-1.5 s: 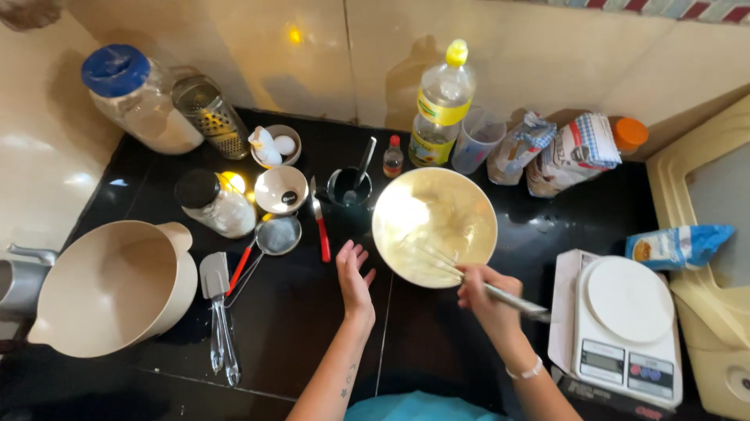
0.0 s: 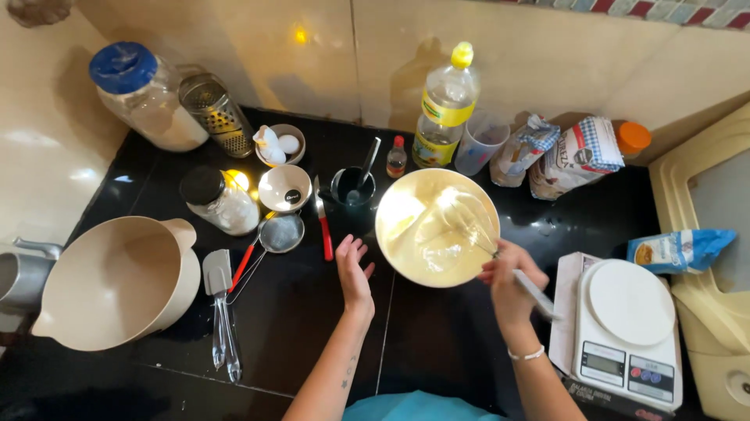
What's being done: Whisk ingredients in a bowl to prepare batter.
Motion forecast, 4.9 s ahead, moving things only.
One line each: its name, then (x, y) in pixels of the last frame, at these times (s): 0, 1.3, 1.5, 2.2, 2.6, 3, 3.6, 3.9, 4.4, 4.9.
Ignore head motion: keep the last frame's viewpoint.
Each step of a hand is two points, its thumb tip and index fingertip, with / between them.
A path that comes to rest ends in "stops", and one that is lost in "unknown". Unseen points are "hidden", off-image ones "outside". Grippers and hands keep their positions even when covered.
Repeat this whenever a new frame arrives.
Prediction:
metal wire whisk: (498, 254) (507, 256) (513, 267) (478, 280) (506, 264) (479, 277) (473, 275) (491, 273) (481, 278) (481, 283)
left hand: (352, 245)/(350, 235) (359, 255)/(353, 247) (362, 257)/(355, 248) (361, 259)/(356, 249) (358, 257)/(352, 249) (362, 256)/(357, 246) (358, 256)/(353, 247) (359, 255)/(352, 245) (360, 253)/(353, 242) (378, 216)/(374, 211)
right hand: (504, 251)/(494, 247) (513, 246)/(498, 239) (491, 252)/(479, 274) (473, 268)/(461, 274) (507, 248)/(489, 249) (475, 266)/(463, 265) (473, 266)/(462, 264) (478, 260)/(469, 262) (476, 270)/(467, 266) (472, 271)/(460, 277)

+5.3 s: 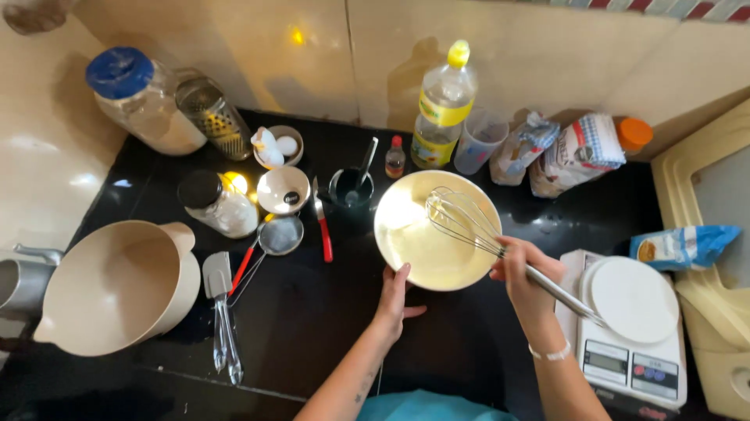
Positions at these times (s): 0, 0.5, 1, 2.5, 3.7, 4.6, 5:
metal wire whisk: (511, 257) (470, 274) (474, 276) (502, 252) (472, 282) (516, 268) (480, 276)
left hand: (408, 258)/(390, 260) (360, 256)/(353, 249) (366, 254)/(359, 246) (363, 254)/(358, 245) (362, 255)/(356, 246) (362, 253)/(356, 244) (359, 235)/(350, 225)
right hand: (512, 246)/(497, 239) (462, 261)/(453, 267) (466, 266)/(455, 269) (509, 246)/(497, 237) (470, 273)/(458, 271) (513, 249)/(494, 249) (478, 264)/(465, 279)

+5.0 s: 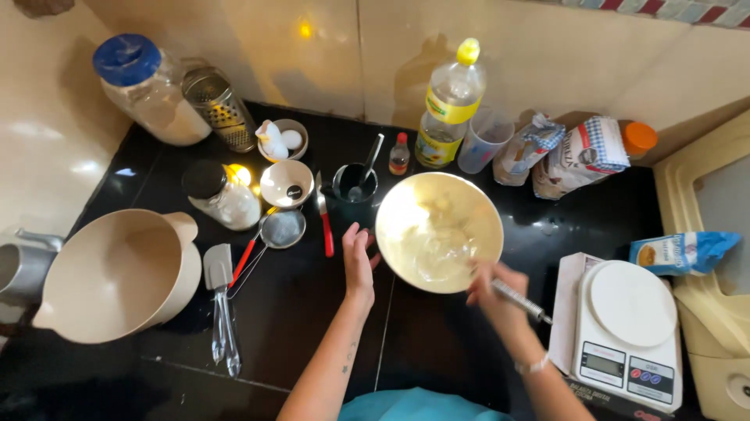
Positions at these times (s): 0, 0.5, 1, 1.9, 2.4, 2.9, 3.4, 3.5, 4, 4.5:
metal wire whisk: (483, 276) (524, 259) (476, 280) (506, 290) (485, 298) (482, 288) (487, 281) (504, 283) (483, 284) (480, 286)
left hand: (363, 232)/(355, 222) (386, 254)/(363, 233) (360, 254)/(344, 241) (363, 256)/(354, 242) stops
right hand: (481, 264)/(468, 279) (530, 245)/(511, 239) (464, 266)/(454, 267) (502, 274)/(483, 274) (481, 281)/(467, 282) (475, 275)/(464, 273) (483, 273)/(472, 270) (500, 270)/(485, 267) (482, 275)/(470, 271) (470, 273)/(459, 275)

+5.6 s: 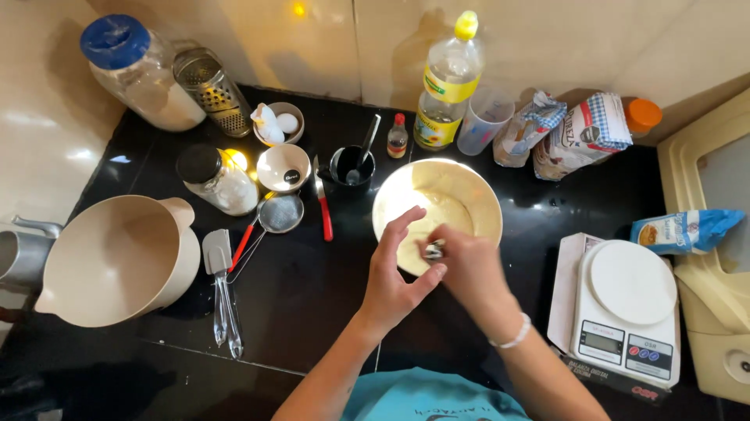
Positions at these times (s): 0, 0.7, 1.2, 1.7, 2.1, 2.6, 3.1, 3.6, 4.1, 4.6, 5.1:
metal wire whisk: (434, 248) (403, 203) (389, 211) (380, 234) (376, 222) (376, 226) (381, 225) (384, 228) (379, 225) (375, 227) (366, 221)
left hand: (444, 268)/(421, 208) (373, 177)/(395, 189) (380, 185)/(390, 213) (329, 207)/(348, 234) (314, 205)/(341, 229) (322, 200)/(348, 224) (338, 187)/(359, 215) (343, 192)/(362, 220) (336, 191)/(359, 220) (350, 193)/(368, 228) (322, 199)/(350, 224)
right hand: (427, 253)/(430, 240) (496, 211)/(490, 202) (498, 208)/(493, 198) (500, 210)/(495, 199) (502, 221)/(498, 210) (500, 230)/(497, 220) (501, 232)/(498, 222) (498, 233)/(497, 223) stops

